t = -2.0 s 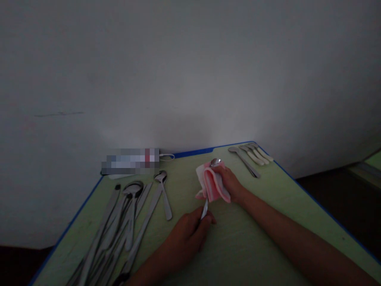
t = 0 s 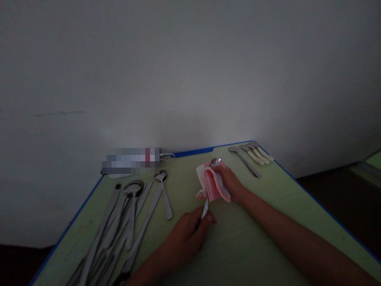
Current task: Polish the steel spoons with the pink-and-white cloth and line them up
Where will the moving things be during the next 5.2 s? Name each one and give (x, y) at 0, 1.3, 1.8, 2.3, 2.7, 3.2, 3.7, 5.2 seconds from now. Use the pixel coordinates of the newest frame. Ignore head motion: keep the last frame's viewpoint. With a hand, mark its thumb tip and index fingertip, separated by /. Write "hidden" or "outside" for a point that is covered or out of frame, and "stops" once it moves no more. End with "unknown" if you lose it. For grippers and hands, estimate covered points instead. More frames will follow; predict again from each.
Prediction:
pink-and-white cloth: (213, 182) (212, 170) (209, 178) (208, 179) (208, 178) (207, 179) (208, 177) (205, 182)
left hand: (211, 217)/(213, 227) (207, 211)/(213, 224) (208, 213)/(213, 225) (212, 215)/(214, 224) (215, 218)/(215, 230) (212, 218)/(214, 226) (208, 213)/(209, 191) (210, 217)/(208, 191)
right hand: (213, 169)/(210, 171) (220, 160)/(215, 160) (216, 164)/(212, 174) (211, 172)/(208, 170) (210, 170)/(208, 168) (212, 165)/(208, 166) (214, 163)/(208, 165) (207, 170)/(204, 168)

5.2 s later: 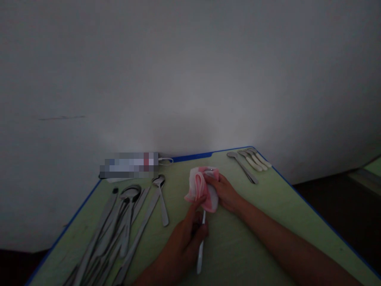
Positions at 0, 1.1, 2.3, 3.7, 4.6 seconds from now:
left hand: (206, 225)/(205, 198) (207, 227)/(208, 200) (207, 228)/(209, 203) (208, 234)/(210, 204) (208, 233)/(210, 206)
right hand: (205, 177)/(202, 174) (204, 177)/(201, 176) (205, 181)/(202, 179) (206, 176)/(202, 180) (205, 186)/(201, 181)

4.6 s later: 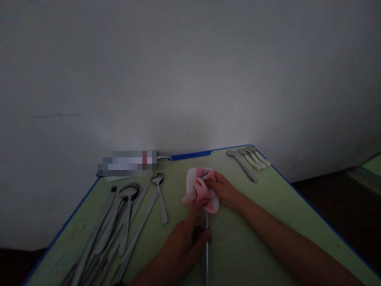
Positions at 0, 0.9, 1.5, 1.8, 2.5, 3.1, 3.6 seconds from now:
long-handled steel spoon: (207, 219) (207, 218) (208, 219) (208, 219) (207, 219) (207, 215) (208, 211)
pink-and-white cloth: (201, 189) (202, 187) (202, 188) (202, 189) (202, 189) (205, 184) (210, 179)
left hand: (207, 231)/(209, 204) (207, 230)/(207, 201) (207, 231)/(208, 202) (208, 230)/(208, 201) (208, 231)/(209, 202) (207, 226)/(214, 218) (211, 239)/(220, 243)
right hand: (204, 184)/(201, 179) (209, 169)/(203, 178) (205, 176)/(202, 179) (205, 175)/(202, 179) (205, 175)/(202, 180) (213, 167)/(207, 175) (216, 167)/(210, 175)

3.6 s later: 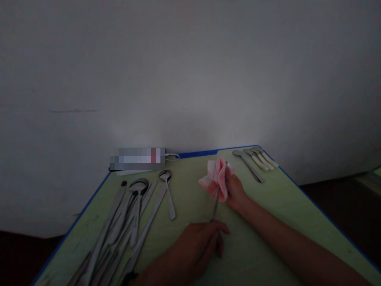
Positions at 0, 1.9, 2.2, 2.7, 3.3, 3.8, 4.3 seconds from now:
long-handled steel spoon: (215, 208) (215, 205) (215, 200) (213, 196) (217, 203) (216, 202) (215, 198)
left hand: (219, 236)/(228, 241) (217, 232)/(222, 245) (213, 218)/(219, 214) (211, 209)/(210, 214) (215, 225)/(207, 244) (216, 224)/(211, 244) (216, 219)/(214, 240)
right hand: (224, 166)/(217, 173) (225, 164)/(222, 174) (221, 168)/(217, 168) (224, 164)/(218, 165) stops

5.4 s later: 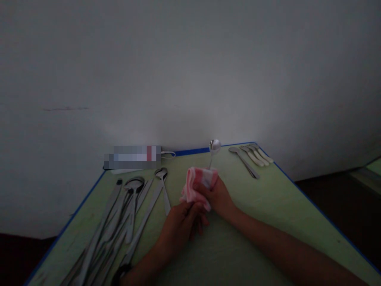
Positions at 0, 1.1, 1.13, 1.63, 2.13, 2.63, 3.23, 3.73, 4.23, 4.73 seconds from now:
long-handled steel spoon: (207, 186) (203, 188) (205, 190) (201, 194) (202, 199) (199, 206) (200, 208) (199, 207) (203, 204) (203, 199)
pink-and-white cloth: (199, 187) (200, 182) (202, 180) (204, 176) (206, 176) (205, 178) (204, 182) (201, 184) (210, 173) (209, 176)
left hand: (202, 204)/(205, 219) (207, 207)/(204, 227) (208, 209)/(204, 229) (201, 206)/(207, 208) (205, 212)/(209, 211) (206, 209)/(210, 209) (205, 214)/(209, 211) (203, 211)/(208, 211) (208, 209)/(212, 214) (203, 208)/(207, 215)
right hand: (197, 185)/(199, 178) (206, 172)/(201, 182) (209, 169)/(202, 178) (210, 168)/(206, 169) (210, 170)/(208, 167) (209, 170)/(206, 168) (207, 173)/(204, 170) (209, 172)/(203, 181) (217, 164)/(213, 171) (217, 168)/(211, 175)

